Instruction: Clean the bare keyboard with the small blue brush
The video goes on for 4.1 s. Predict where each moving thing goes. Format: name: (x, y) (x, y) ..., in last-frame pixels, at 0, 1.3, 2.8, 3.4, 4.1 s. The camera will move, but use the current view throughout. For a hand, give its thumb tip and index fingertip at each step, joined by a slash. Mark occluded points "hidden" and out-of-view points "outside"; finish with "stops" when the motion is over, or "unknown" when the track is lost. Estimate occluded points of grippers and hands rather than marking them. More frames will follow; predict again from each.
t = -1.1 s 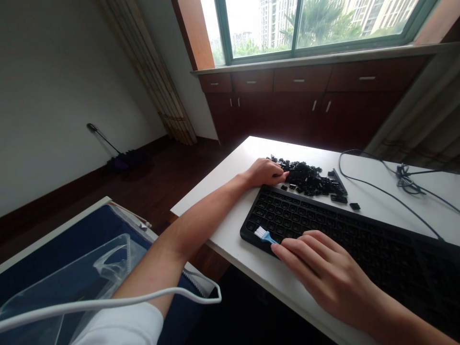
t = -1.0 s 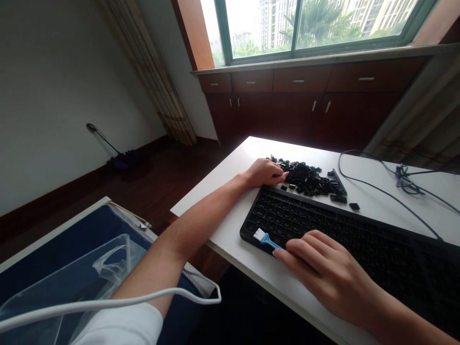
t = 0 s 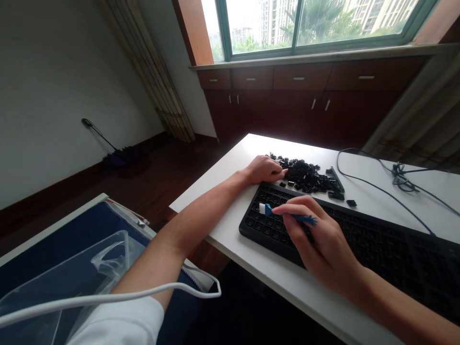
small blue brush: (287, 214) (273, 250) (283, 226) (283, 230) (281, 230)
left hand: (287, 171)/(270, 176) (287, 171)/(269, 176) (287, 171)/(269, 176) (289, 172)/(283, 169) (285, 173)/(288, 168)
right hand: (289, 222)/(276, 213) (278, 255)/(260, 251) (289, 231)/(278, 227) (287, 239)/(276, 232) (286, 240)/(274, 232)

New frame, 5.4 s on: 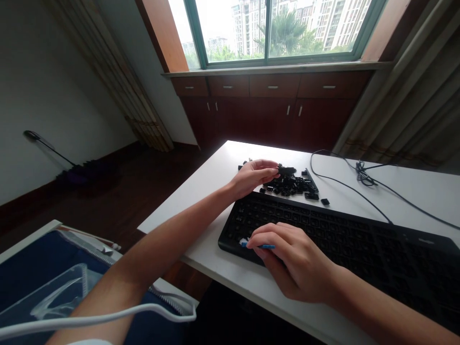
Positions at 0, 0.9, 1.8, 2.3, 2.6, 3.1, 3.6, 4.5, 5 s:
small blue brush: (258, 246) (260, 242) (261, 242) (260, 243) (260, 244) (259, 247) (257, 251) (256, 253) (252, 256)
wide black keycap: hidden hidden (279, 167) (274, 163) (267, 164) (266, 162) (264, 170) stops
left hand: (278, 171)/(279, 167) (279, 171)/(279, 166) (273, 158)/(275, 165) (270, 153)/(270, 162) (265, 149)/(267, 166) (264, 148)/(265, 166) (254, 148)/(264, 160) (261, 150)/(266, 160) (261, 155)/(269, 160)
right hand: (263, 255)/(251, 251) (265, 251)/(252, 246) (260, 248)/(257, 244) (257, 248)/(258, 245) (257, 250)/(257, 248) (257, 255)/(256, 252) (260, 255)/(250, 253) (262, 259)/(248, 257) (267, 258)/(245, 258)

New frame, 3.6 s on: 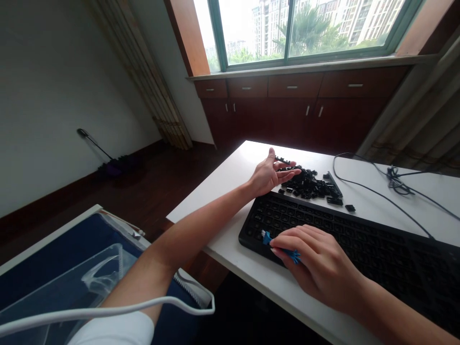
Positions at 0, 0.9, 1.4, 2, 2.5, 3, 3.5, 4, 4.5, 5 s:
small blue brush: (280, 248) (279, 250) (276, 253) (275, 253) (275, 247) (275, 248) (272, 251) (272, 253) (272, 253) (276, 252)
wide black keycap: (285, 170) (285, 165) (285, 166) (284, 166) (284, 165) (286, 164) (287, 164) (288, 164) (280, 165) (276, 165)
left hand: (275, 147)/(285, 160) (283, 150)/(287, 160) (282, 154)/(290, 160) (283, 153)/(288, 161) (285, 153)/(286, 160) (287, 149)/(288, 160) (287, 149)/(290, 157) (288, 150)/(292, 163) (279, 149)/(284, 165) (283, 150)/(281, 165)
right hand: (283, 253)/(274, 249) (284, 257)/(272, 252) (291, 256)/(269, 253) (282, 259)/(269, 254) (282, 260)/(269, 249) (280, 260)/(268, 249) (275, 264)/(266, 254) (275, 267)/(266, 256) (276, 268)/(267, 258) (282, 265)/(271, 255)

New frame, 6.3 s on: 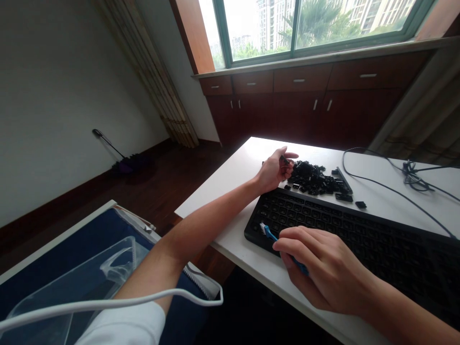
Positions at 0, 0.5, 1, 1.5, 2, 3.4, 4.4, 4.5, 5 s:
wide black keycap: (284, 160) (284, 159) (282, 157) (295, 160) (298, 159) (298, 159) (301, 158) stops
left hand: (288, 146)/(298, 157) (288, 145)/(296, 159) (279, 142)/(297, 158) (298, 147)/(298, 156) (299, 146)/(300, 160) (299, 147)/(301, 158) (301, 147)/(303, 159) (301, 147)/(305, 158) (302, 151)/(309, 154)

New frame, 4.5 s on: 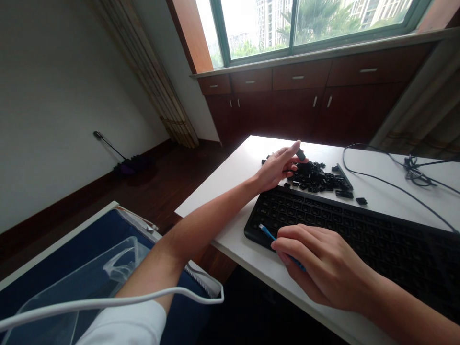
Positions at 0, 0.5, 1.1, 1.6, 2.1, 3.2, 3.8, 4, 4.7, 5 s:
small blue brush: (280, 245) (280, 246) (282, 243) (282, 232) (279, 239) (277, 238) (279, 234) (273, 236) (282, 224) (280, 229)
right hand: (285, 257)/(276, 251) (284, 256)/(275, 250) (286, 255)/(281, 251) (287, 239)/(278, 229) (286, 249)/(271, 240) (290, 251)/(270, 243) (294, 243)/(275, 236) (292, 249)/(270, 241) (291, 235)/(277, 222) (292, 240)/(274, 230)

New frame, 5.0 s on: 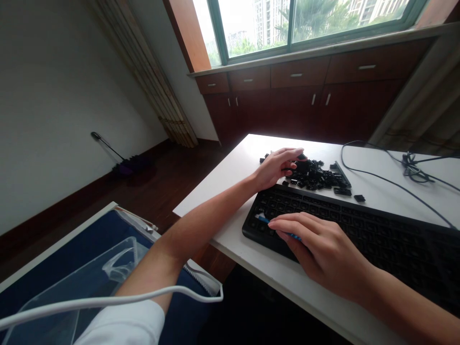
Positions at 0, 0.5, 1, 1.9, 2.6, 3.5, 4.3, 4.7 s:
small blue brush: (277, 227) (277, 228) (279, 223) (284, 221) (283, 229) (280, 243) (295, 222) (295, 227)
right hand: (290, 238)/(272, 229) (291, 239)/(272, 230) (289, 235)/(275, 224) (294, 230)/(279, 221) (291, 239)/(279, 231) (291, 254)/(276, 247) (301, 226)/(295, 224) (302, 232)/(295, 232)

